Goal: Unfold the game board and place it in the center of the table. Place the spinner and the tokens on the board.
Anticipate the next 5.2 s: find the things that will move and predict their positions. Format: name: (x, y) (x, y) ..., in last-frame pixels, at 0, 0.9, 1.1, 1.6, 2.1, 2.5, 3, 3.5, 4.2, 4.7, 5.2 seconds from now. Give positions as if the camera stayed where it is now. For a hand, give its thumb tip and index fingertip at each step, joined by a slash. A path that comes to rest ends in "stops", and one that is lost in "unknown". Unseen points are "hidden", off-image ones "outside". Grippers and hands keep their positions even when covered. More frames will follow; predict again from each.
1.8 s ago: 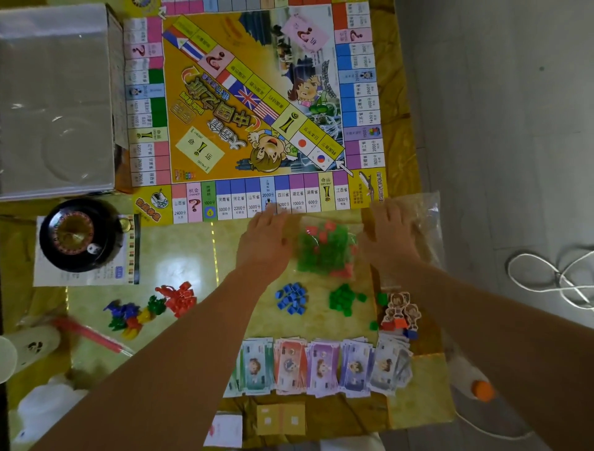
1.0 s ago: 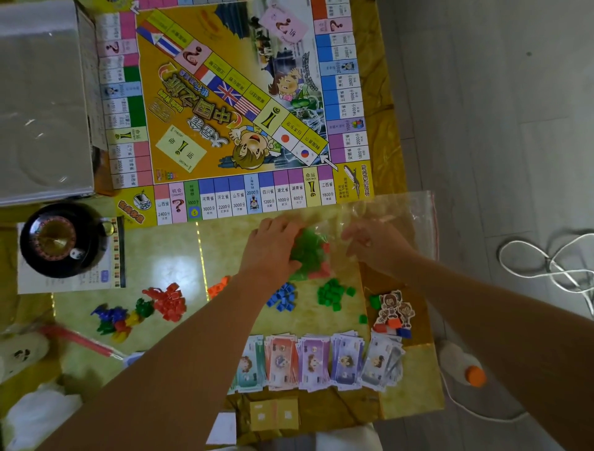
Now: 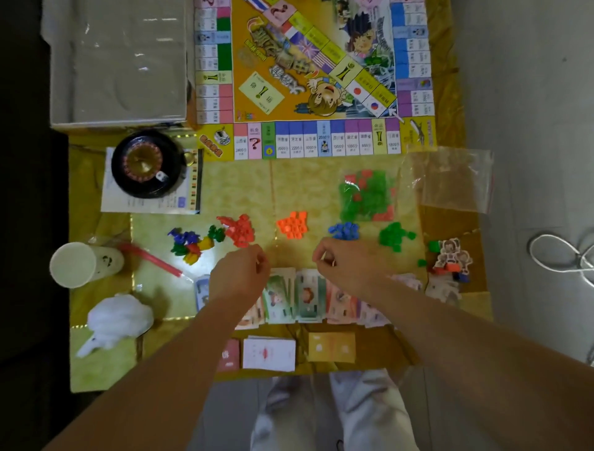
black roulette spinner bowl: (147, 164) (147, 164) (147, 164) (147, 164) (147, 164) (146, 164) (146, 162) (193, 164) (213, 168) (237, 162) (261, 160)
gold numbered roulette wheel disc: (143, 161) (143, 161) (143, 161) (143, 161) (143, 161) (143, 162) (143, 161) (190, 163) (210, 160) (276, 138) (302, 146)
white die: (162, 177) (162, 177) (162, 177) (162, 177) (162, 177) (164, 179) (163, 184) (204, 186) hidden hidden hidden
left hand: (262, 258)/(264, 259) (207, 305)/(196, 294) (213, 307)/(191, 298) (200, 290)/(194, 270) (143, 204)/(149, 209) (149, 191)/(147, 197) (141, 197)/(139, 195) (186, 197)/(180, 193) (199, 194)/(195, 187) (223, 187)/(219, 181) (244, 173)/(222, 166)
right hand: (320, 258)/(316, 258) (263, 311)/(257, 303) (249, 311)/(241, 297) (263, 275)/(257, 256) (243, 201)/(235, 199) (210, 168)/(202, 168) (179, 151)/(182, 136) (198, 186)/(212, 172) (211, 166)/(215, 153) (280, 125)/(287, 127) (306, 137)/(312, 139)

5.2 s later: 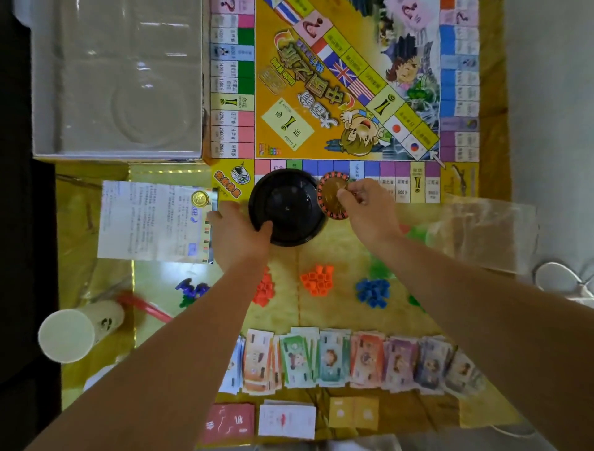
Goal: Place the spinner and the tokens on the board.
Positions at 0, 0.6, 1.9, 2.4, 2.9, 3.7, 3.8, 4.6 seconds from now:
black roulette spinner bowl: (288, 207) (293, 207) (288, 210) (290, 210) (298, 213) (332, 190) (341, 181) (375, 99)
gold numbered roulette wheel disc: (335, 195) (335, 192) (287, 208) (289, 210) (298, 213) (332, 190) (342, 181) (374, 99)
left hand: (267, 221)/(241, 210) (287, 194)/(283, 188) (257, 197)/(249, 200) (259, 208)/(258, 211) (274, 216)/(263, 219) (309, 196)/(301, 199) (319, 187)/(310, 191) (320, 139)/(310, 131)
right hand: (342, 186)/(346, 185) (340, 186)/(344, 183) (291, 196)/(302, 191) (313, 195)/(324, 198) (346, 204)/(340, 196) (400, 173)/(389, 185) (384, 173)/(381, 184) (395, 114)/(397, 130)

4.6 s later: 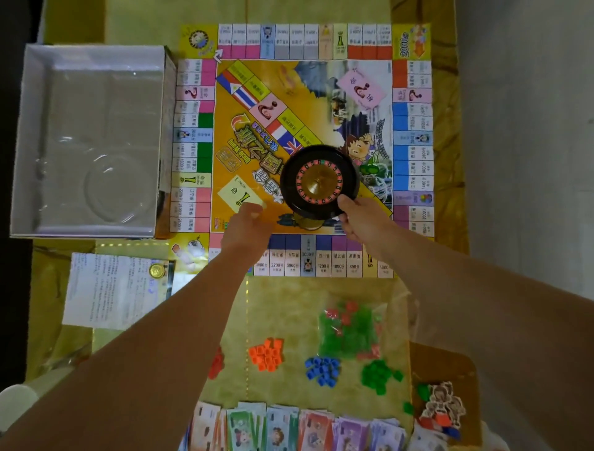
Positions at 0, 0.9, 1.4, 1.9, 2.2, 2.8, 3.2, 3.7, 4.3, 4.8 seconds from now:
black roulette spinner bowl: (320, 181) (293, 153) stops
gold numbered roulette wheel disc: (319, 181) (292, 155) stops
character token with green base: (432, 391) (432, 391) (432, 391) (432, 391) (432, 391) (432, 391) (432, 391) (432, 391) (432, 391) (416, 390)
character token with blue base: (455, 416) (455, 416) (455, 416) (455, 416) (455, 416) (455, 416) (455, 416) (455, 416) (455, 416) (467, 406)
left hand: (268, 218)/(262, 206) (256, 211)/(256, 203) (252, 216)/(256, 203) (231, 274)/(239, 264) (185, 311)/(193, 295) (136, 327)/(143, 304) (159, 330)/(160, 298) (354, 397)/(360, 391) (428, 398)/(430, 387) (414, 402)/(417, 379)
right hand: (340, 195)/(339, 213) (338, 188)/(339, 187) (316, 198)/(326, 185) (272, 275)/(267, 264) (257, 293)/(254, 273) (207, 298)/(217, 273) (229, 321)/(223, 305) (425, 408)/(427, 397) (447, 414)/(460, 396) (464, 410)/(463, 395)

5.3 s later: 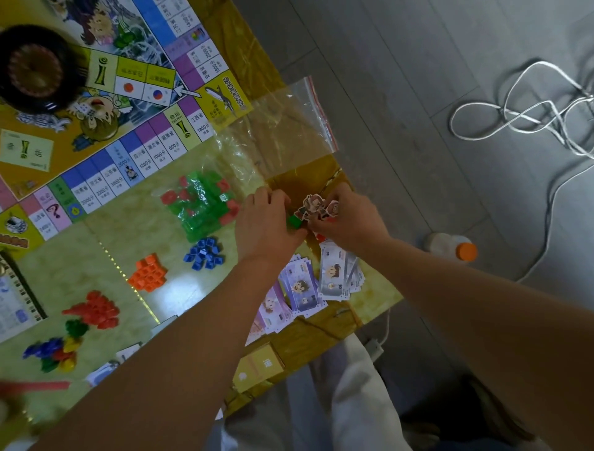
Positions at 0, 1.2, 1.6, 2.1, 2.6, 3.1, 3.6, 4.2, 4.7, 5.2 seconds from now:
character token with green base: (304, 210) (289, 186) (276, 188) (213, 176) (56, 201) (14, 199) (23, 131) (27, 39) outside outside
character token with orange base: (318, 207) (313, 189) (296, 175) (224, 164) (51, 172) (7, 163) (37, 98) (53, 13) outside outside
character token with blue base: (332, 209) (323, 197) (307, 185) (239, 170) (64, 178) (19, 169) (42, 94) hidden hidden hidden
character token with red base: (319, 232) (309, 203) (291, 198) (220, 188) (46, 195) outside (18, 114) (27, 22) outside outside
left hand: (306, 225)/(287, 201) (282, 202)/(274, 195) (285, 210)/(283, 202) (219, 202)/(225, 190) (74, 202)/(85, 208) (30, 199)/(30, 206) (36, 123)/(49, 128) (37, 29)/(57, 45) outside outside
right hand: (308, 220)/(328, 205) (299, 204)/(311, 210) (286, 189)/(297, 197) (216, 181)/(234, 190) (68, 191)/(66, 196) (4, 181)/(24, 182) (52, 119)/(50, 126) (46, 17)/(77, 38) outside outside

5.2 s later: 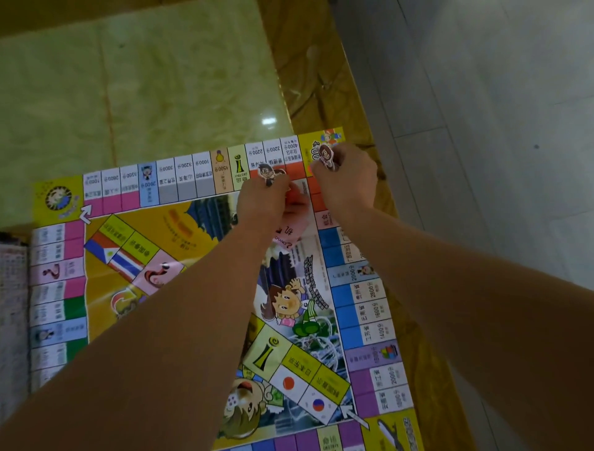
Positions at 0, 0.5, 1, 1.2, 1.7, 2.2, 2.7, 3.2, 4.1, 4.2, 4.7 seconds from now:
character token with green base: (266, 174) (265, 173) (270, 169) (268, 171) (270, 108) (292, 96) (301, 135) (310, 144) stops
character token with orange base: (325, 156) (312, 158) stops
character token with red base: (282, 179) (282, 180) (285, 178) (283, 178) (289, 114) (331, 103) (340, 129) (335, 136) stops
left hand: (285, 179)/(295, 190) (284, 172)/(288, 185) (289, 170)/(299, 183) (288, 170)/(296, 183) (285, 117)/(290, 125) (307, 107)/(309, 107) (302, 143)/(303, 127) (291, 149)/(300, 124) (282, 261)/(287, 255) (276, 292)/(278, 283) (181, 430)/(197, 416)
right hand: (317, 160)/(321, 161) (337, 156)/(327, 155) (329, 156)/(327, 136) (327, 169)/(329, 138) (342, 116)/(333, 113) (333, 100)/(332, 103) (339, 131)/(340, 127) (346, 145)/(342, 129) (320, 260)/(313, 244) (311, 287)/(305, 284) (247, 416)/(236, 431)

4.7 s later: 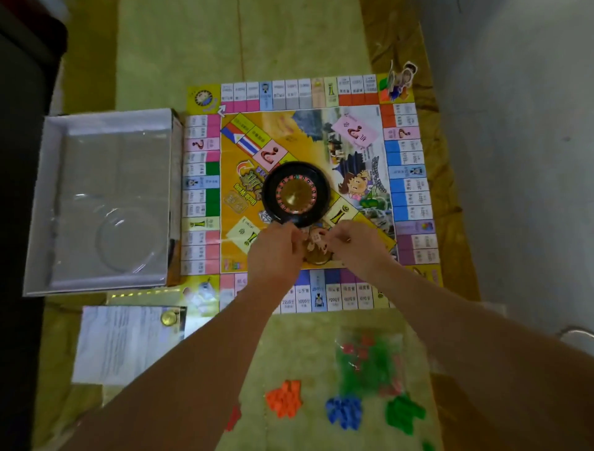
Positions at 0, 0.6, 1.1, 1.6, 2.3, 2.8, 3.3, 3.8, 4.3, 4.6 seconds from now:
small gold cap: (169, 318) (169, 318) (169, 318) (193, 335) (191, 342) stops
pile of red plastic houses: (234, 416) (234, 416) (234, 416) (234, 416) (234, 416) (223, 403) (212, 412) (219, 406) (219, 415) (226, 408)
pile of multicolored pawns: hidden (197, 407) (197, 407) (197, 407) (197, 407) (199, 401) (181, 416) (176, 426) (152, 432) (152, 432)
left hand: (292, 233)/(298, 234) (208, 343)/(222, 325) (137, 361)/(135, 328) (135, 356)/(136, 331) (182, 435)/(176, 406) (192, 418)/(183, 403) outside/(155, 416) outside/(156, 415) (189, 429)/(202, 381) (209, 412)/(221, 380)
right hand: (332, 236)/(325, 242) (244, 326)/(247, 303) (162, 337)/(161, 311) (183, 339)/(191, 326) (218, 440)/(215, 381) (222, 424)/(220, 386) (209, 434)/(208, 397) (192, 439)/(182, 415) (252, 432)/(253, 397) (237, 430)/(235, 391)

